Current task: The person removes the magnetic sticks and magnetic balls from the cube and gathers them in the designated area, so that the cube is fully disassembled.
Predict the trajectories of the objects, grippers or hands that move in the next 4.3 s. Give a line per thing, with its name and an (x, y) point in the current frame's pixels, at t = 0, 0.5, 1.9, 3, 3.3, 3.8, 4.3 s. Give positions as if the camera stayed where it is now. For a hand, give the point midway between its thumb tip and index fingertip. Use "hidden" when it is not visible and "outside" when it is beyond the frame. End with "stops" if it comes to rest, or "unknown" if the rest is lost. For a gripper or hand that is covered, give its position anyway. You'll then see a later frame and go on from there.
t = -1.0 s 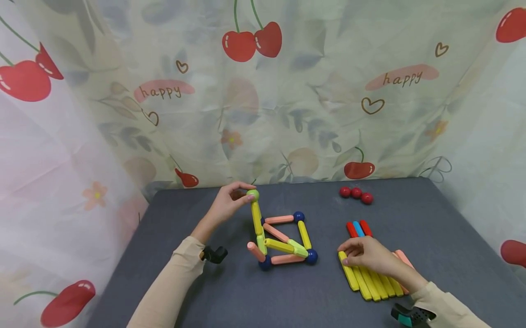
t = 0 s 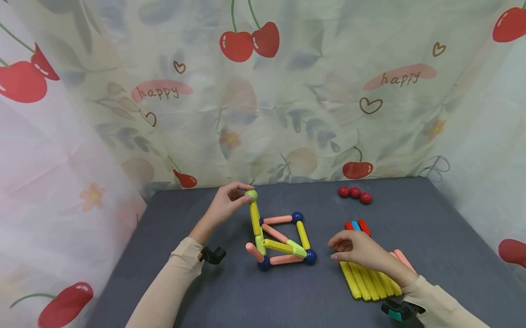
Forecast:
long yellow magnetic stick: (278, 246) (278, 246) (280, 246) (283, 229) (296, 228) (326, 248) (337, 265)
right hand: (327, 249) (279, 243) (278, 245) (280, 225) (292, 223) (318, 234) (326, 246)

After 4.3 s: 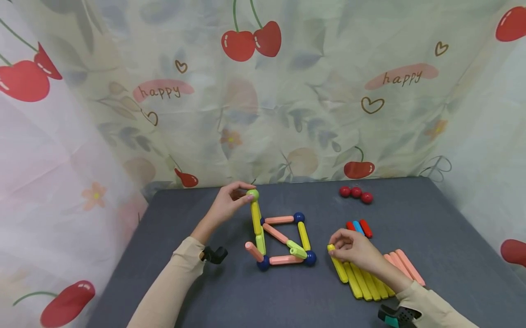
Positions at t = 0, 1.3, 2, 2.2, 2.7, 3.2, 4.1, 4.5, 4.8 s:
long yellow magnetic stick: (338, 264) (342, 276) stops
short light green magnetic stick: (298, 252) (298, 252) (298, 252) (299, 253) (300, 253) (319, 229) (344, 229) stops
short light green magnetic stick: (261, 244) (261, 244) (261, 244) (261, 244) (261, 244) (263, 248) (267, 253) stops
right hand: (327, 246) (329, 257) (310, 246) (297, 249) (295, 251) (315, 226) (340, 226) (317, 225) (277, 248)

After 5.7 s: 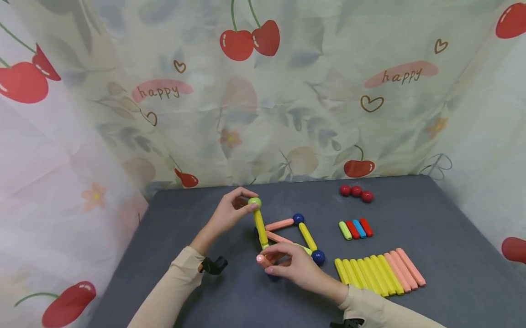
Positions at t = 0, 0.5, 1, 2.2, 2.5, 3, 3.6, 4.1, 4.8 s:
long pink magnetic stick: (265, 261) (266, 261) (269, 262) (279, 255) (281, 253) (288, 250) (291, 249) (299, 248) (334, 277)
light green magnetic ball: (255, 203) (255, 203) (251, 205) (247, 207) (247, 208) (245, 214) (243, 220) (246, 223) (249, 221)
short light green magnetic stick: (266, 251) (266, 251) (265, 249) (272, 250) (272, 251) (279, 251) (279, 251) (282, 254) (285, 252)
magnetic stick-and-ball cube frame: (287, 241) (288, 242) (288, 242) (289, 236) (290, 236) (291, 233) (291, 233) (293, 235) (297, 235)
left hand: (258, 200) (258, 200) (255, 201) (253, 203) (253, 204) (254, 212) (255, 229) (258, 226) (260, 225)
right hand: (262, 256) (263, 260) (265, 260) (276, 256) (277, 254) (284, 252) (286, 252) (294, 248) (323, 263)

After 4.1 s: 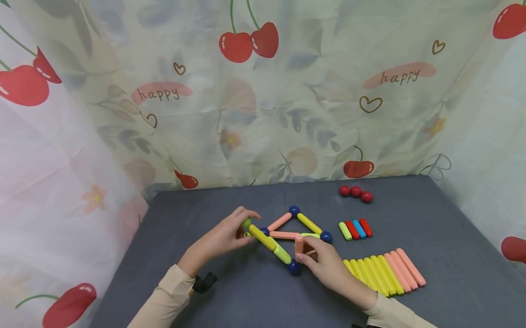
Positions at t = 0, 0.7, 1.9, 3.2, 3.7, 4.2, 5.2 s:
long pink magnetic stick: (299, 248) (334, 277) stops
light green magnetic ball: (246, 224) (249, 222) (253, 216) (246, 230) (247, 227) (275, 196) (352, 194)
magnetic stick-and-ball cube frame: (293, 236) (297, 236) (296, 235) (283, 241) stops
left hand: (258, 227) (260, 226) (258, 220) (256, 238) (257, 236) stops
right hand: (294, 248) (323, 264) (247, 220) (243, 233) (244, 227) (270, 199) (346, 191)

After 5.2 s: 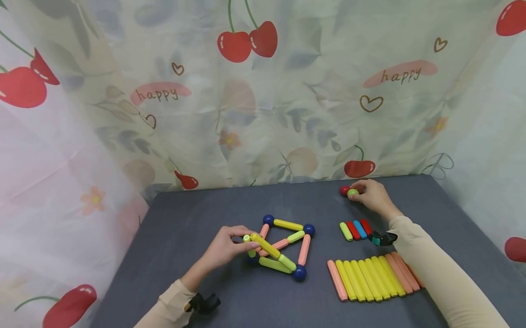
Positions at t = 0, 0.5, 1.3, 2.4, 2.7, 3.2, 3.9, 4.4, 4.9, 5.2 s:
long yellow magnetic stick: (265, 246) (266, 244) (266, 246) (265, 244) (265, 244) (269, 240) (307, 237) (323, 264) (327, 270) (328, 273)
right hand: (346, 191) (346, 195) (348, 195) (272, 247) (271, 246) (271, 239) (301, 227) (314, 245) (315, 249) (316, 252)

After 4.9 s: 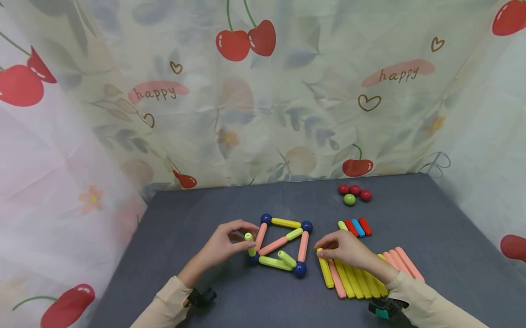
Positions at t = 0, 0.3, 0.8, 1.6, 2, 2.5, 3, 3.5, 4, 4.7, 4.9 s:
short light green magnetic stick: (287, 259) (287, 259) (287, 259) (287, 258) (287, 255) (288, 246) (293, 238) (304, 231) (328, 221) (371, 217) (374, 222)
right hand: (314, 248) (314, 251) (314, 252) (284, 255) (283, 252) (285, 245) (289, 236) (299, 229) (323, 216) (364, 209) (366, 215)

